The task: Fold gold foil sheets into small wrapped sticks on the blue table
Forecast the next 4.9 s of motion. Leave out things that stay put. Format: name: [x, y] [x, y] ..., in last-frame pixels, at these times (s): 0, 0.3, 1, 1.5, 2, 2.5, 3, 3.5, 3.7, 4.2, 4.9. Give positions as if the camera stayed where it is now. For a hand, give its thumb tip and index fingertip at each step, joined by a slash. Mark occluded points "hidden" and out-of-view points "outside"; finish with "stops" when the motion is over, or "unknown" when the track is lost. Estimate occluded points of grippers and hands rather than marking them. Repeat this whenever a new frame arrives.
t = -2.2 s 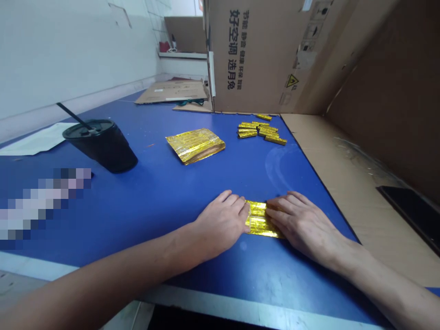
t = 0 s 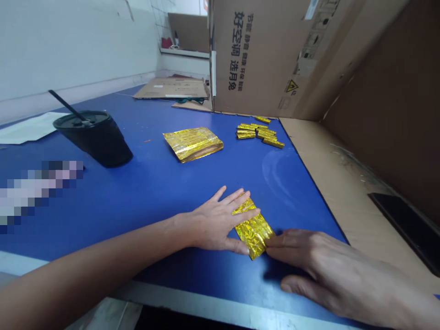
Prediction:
folded gold foil sheet: [252, 225] [255, 228] [254, 227] [246, 220] [246, 221] [245, 220] [244, 219] [244, 220] [245, 218] [244, 221] [243, 222]
right hand: [283, 280]/[267, 269] [276, 220]/[257, 208] [267, 221]/[250, 207] [265, 224]/[253, 209] [262, 225]/[254, 211] [256, 242]/[255, 210] [256, 243]/[254, 210] [272, 234]/[252, 220] [271, 234]/[256, 204] [256, 242]/[245, 205] [266, 249]/[254, 225]

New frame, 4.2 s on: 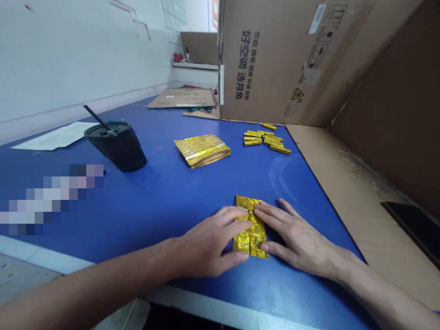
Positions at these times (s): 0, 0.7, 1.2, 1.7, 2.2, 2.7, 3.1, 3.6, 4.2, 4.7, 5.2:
folded gold foil sheet: [250, 226] [249, 227] [249, 221] [249, 215] stops
left hand: [248, 258]/[255, 224] [227, 231]/[240, 216] [242, 244]/[241, 222] [243, 231]/[243, 218] [242, 223]/[238, 222] [242, 223]/[239, 220] [242, 222]/[239, 222] [245, 226]/[238, 225] [240, 222]/[240, 219] [235, 223]/[247, 204] [237, 223]/[246, 205]
right hand: [263, 248]/[251, 210] [273, 256]/[260, 231] [266, 235]/[258, 232] [266, 225]/[262, 229] [265, 223]/[264, 229] [265, 221]/[264, 227] [264, 223]/[264, 228] [265, 224]/[265, 230] [265, 223]/[258, 211] [263, 223]/[254, 213] [265, 224]/[255, 215]

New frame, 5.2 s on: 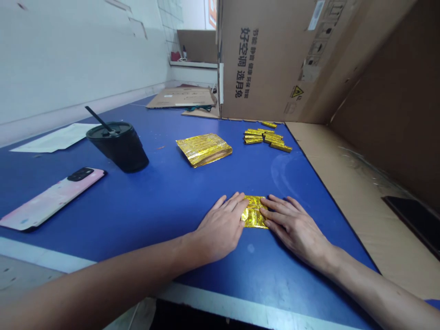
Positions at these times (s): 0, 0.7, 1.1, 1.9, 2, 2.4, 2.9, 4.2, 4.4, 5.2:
left hand: [241, 220]/[249, 202] [244, 198]/[241, 189] [241, 199]/[243, 190] [243, 198]/[244, 194] [242, 198]/[245, 195] [242, 207]/[248, 206] [246, 241]/[258, 225] [248, 258]/[261, 230] [254, 271]/[263, 233] [268, 287]/[265, 235]
right hand: [269, 221]/[258, 212] [268, 221]/[258, 212] [267, 220]/[258, 211] [267, 221]/[257, 213] [267, 221]/[257, 212] [267, 220]/[257, 212] [273, 214]/[259, 207] [271, 213]/[261, 201] [270, 212]/[263, 197] [258, 261]/[250, 210]

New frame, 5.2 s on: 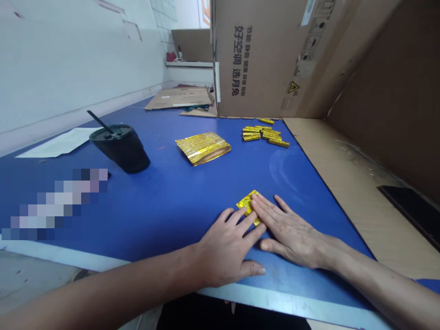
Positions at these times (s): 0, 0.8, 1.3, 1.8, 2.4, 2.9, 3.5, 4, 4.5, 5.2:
folded gold foil sheet: [253, 209] [261, 207] [258, 209] [262, 209] [262, 207] [262, 208] [261, 209] [255, 204] [259, 209] [264, 210]
left hand: [268, 274]/[265, 227] [289, 279]/[276, 224] [292, 281]/[276, 226] [292, 279]/[279, 226] [290, 284]/[280, 228] [289, 281]/[279, 227] [291, 287]/[280, 228] [289, 273]/[282, 217] [282, 300]/[275, 228] [290, 280]/[272, 220]
right hand: [258, 251]/[250, 204] [265, 208]/[258, 185] [243, 197]/[244, 177] unknown

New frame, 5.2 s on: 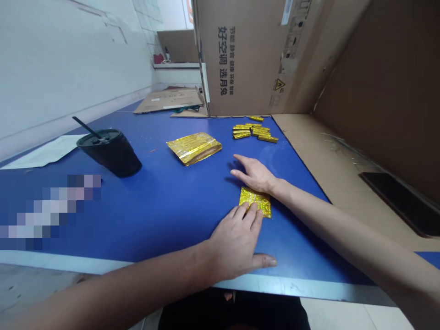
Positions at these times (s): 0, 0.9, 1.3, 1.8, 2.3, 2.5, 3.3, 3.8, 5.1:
left hand: [280, 265]/[263, 212] [279, 264]/[263, 213] [278, 263]/[264, 213] [276, 261]/[264, 215] [276, 263]/[266, 219] [276, 264]/[266, 221] [268, 243]/[263, 222] [250, 214]/[250, 208] [249, 207]/[248, 211]
right hand: [231, 173]/[232, 156] [250, 169]/[252, 154] [243, 182]/[244, 163] [233, 188]/[235, 168] [231, 185]/[234, 163] [226, 192]/[227, 171] [265, 215]/[262, 215] [269, 209]/[263, 213] [266, 211]/[255, 212]

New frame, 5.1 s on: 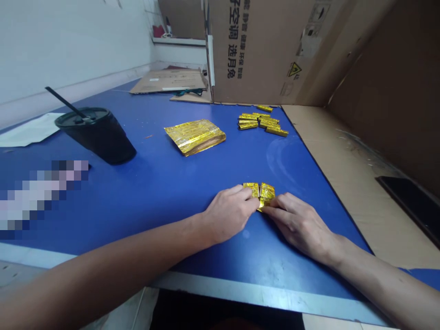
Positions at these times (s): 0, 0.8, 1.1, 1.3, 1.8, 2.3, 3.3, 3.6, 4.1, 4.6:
left hand: [253, 207]/[252, 210] [254, 215]/[253, 217] [252, 214]/[259, 213] [253, 218]/[260, 215] [256, 210]/[260, 214] [253, 206]/[259, 210] [248, 202]/[247, 203] [250, 202]/[245, 201] [252, 207]/[247, 206] [270, 241]/[267, 227]
right hand: [272, 214]/[259, 213] [271, 215]/[257, 216] [271, 216]/[256, 217] [271, 216]/[255, 218] [270, 211]/[264, 215] [268, 207]/[266, 212] [270, 203]/[269, 207] [271, 205]/[272, 211] [275, 210]/[270, 208] [279, 202]/[267, 191]

